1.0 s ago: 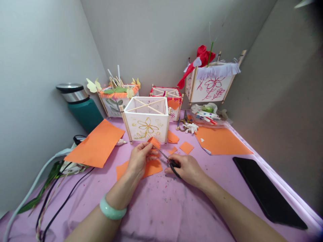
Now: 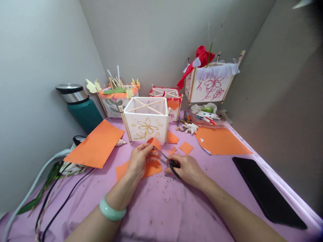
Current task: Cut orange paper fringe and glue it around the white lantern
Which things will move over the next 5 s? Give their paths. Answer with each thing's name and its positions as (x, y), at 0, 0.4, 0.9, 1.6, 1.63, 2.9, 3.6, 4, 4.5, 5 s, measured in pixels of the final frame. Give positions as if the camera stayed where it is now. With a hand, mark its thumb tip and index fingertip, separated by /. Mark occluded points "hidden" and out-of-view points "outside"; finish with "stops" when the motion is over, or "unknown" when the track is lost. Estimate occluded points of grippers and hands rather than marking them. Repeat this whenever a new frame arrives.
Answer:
orange paper fringe strip: (154, 143) (154, 142) (155, 143) (154, 143) (154, 143) (146, 141) (151, 183) (153, 181) (148, 192) (146, 198)
black-handled scissors: (170, 163) (170, 163) (170, 163) (170, 163) (170, 163) (187, 158) (181, 155) (186, 157) stops
left hand: (155, 145)/(153, 147) (154, 144)/(152, 146) (154, 143)/(151, 146) (155, 145)/(152, 147) (155, 145)/(152, 147) (141, 139)/(138, 140) (149, 201)/(153, 200) (133, 172)/(135, 169) (132, 179)/(135, 175) (131, 188)/(134, 186)
right hand: (165, 169)/(170, 167) (165, 169)/(170, 166) (165, 169)/(170, 166) (165, 170)/(169, 167) (165, 170)/(169, 167) (193, 167)/(185, 148) (181, 163)/(182, 159) (169, 180)/(169, 173) (169, 176)/(167, 177) (180, 186)/(175, 182)

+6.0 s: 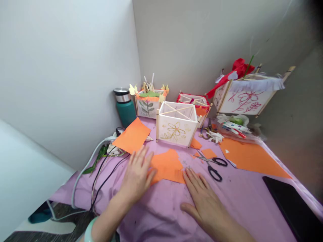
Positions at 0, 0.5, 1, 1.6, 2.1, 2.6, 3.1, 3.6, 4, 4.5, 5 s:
large orange paper sheet: (133, 137) (136, 137) (143, 112) (146, 113) stops
pink hot glue gun: (148, 139) (148, 139) (148, 139) (140, 137) (132, 125) (126, 146) (167, 176) (178, 181) stops
left hand: (152, 168)/(153, 152) (125, 136)/(123, 130) (133, 111)/(134, 110) (137, 140)/(133, 139) (127, 129)/(126, 124) (130, 162)/(128, 155) (171, 193)/(163, 195) (183, 193)/(179, 195) (185, 193)/(182, 190) (185, 195)/(180, 196) (185, 194)/(182, 194)
right hand: (184, 203)/(184, 174) (190, 192)/(191, 176) (189, 190)/(190, 177) (189, 191)/(190, 178) (188, 192)/(189, 177) (194, 189)/(193, 178) (213, 187)/(202, 181) stops

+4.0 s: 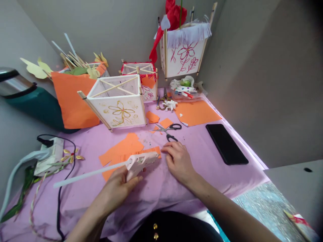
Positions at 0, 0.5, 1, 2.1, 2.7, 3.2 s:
left hand: (142, 175)/(143, 170) (144, 175)/(142, 177) (144, 174)/(144, 174) (144, 174)/(143, 174) (143, 174)/(144, 170) (140, 176)/(139, 175)

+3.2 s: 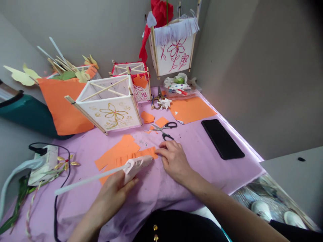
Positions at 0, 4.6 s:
pink hot glue gun: (135, 166) (84, 160)
left hand: (136, 178)/(136, 177) (131, 167)/(132, 168)

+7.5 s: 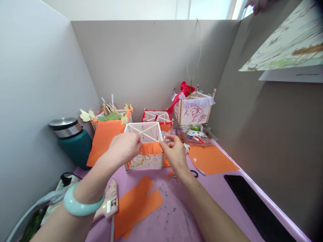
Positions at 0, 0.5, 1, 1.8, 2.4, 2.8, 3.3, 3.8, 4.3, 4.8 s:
orange paper fringe strip: (150, 148) (149, 148) (145, 153) (140, 178) (146, 191) (149, 198) (144, 179) (140, 164) (131, 149) (136, 151)
left hand: (139, 143)/(137, 147) (139, 142)/(138, 141) (140, 141)/(142, 139) (131, 179)/(130, 177) (134, 191)/(141, 191) (136, 194)/(147, 188) (140, 177)/(136, 165) (137, 164)/(138, 166) (129, 150)/(128, 152) (129, 146)/(129, 149)
right hand: (162, 142)/(165, 138) (160, 146)/(162, 143) (164, 156)/(167, 158) (147, 186)/(149, 184) (157, 188)/(157, 189) (142, 213)/(147, 189) (147, 183)/(143, 184) (144, 167)/(143, 166) (135, 145)/(136, 149) (132, 142)/(134, 145)

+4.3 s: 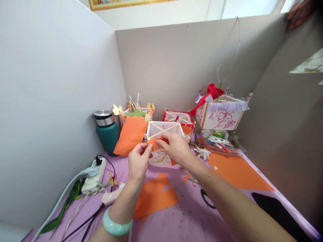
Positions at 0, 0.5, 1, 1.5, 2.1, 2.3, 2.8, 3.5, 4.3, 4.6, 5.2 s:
orange paper fringe strip: (155, 144) (158, 146) (158, 146) (158, 147) (160, 151) (156, 144) (164, 143) (163, 143) (167, 144) stops
left hand: (154, 144)/(152, 146) (154, 141)/(152, 144) (151, 142)/(144, 141) (152, 140)/(145, 140) (149, 136)/(145, 139) (149, 137)/(144, 138) (149, 138)/(145, 137) (145, 138)/(143, 136) (167, 155)/(169, 151) (131, 190)/(127, 198) (132, 196)/(127, 193)
right hand: (159, 140)/(159, 145) (157, 138)/(158, 140) (154, 136)/(156, 141) (155, 138)/(156, 140) (154, 138)/(154, 140) (158, 140)/(154, 139) (174, 142)/(175, 150) (169, 143)/(169, 151) (182, 147)/(181, 155) (184, 171)/(185, 181) (167, 198)/(168, 206)

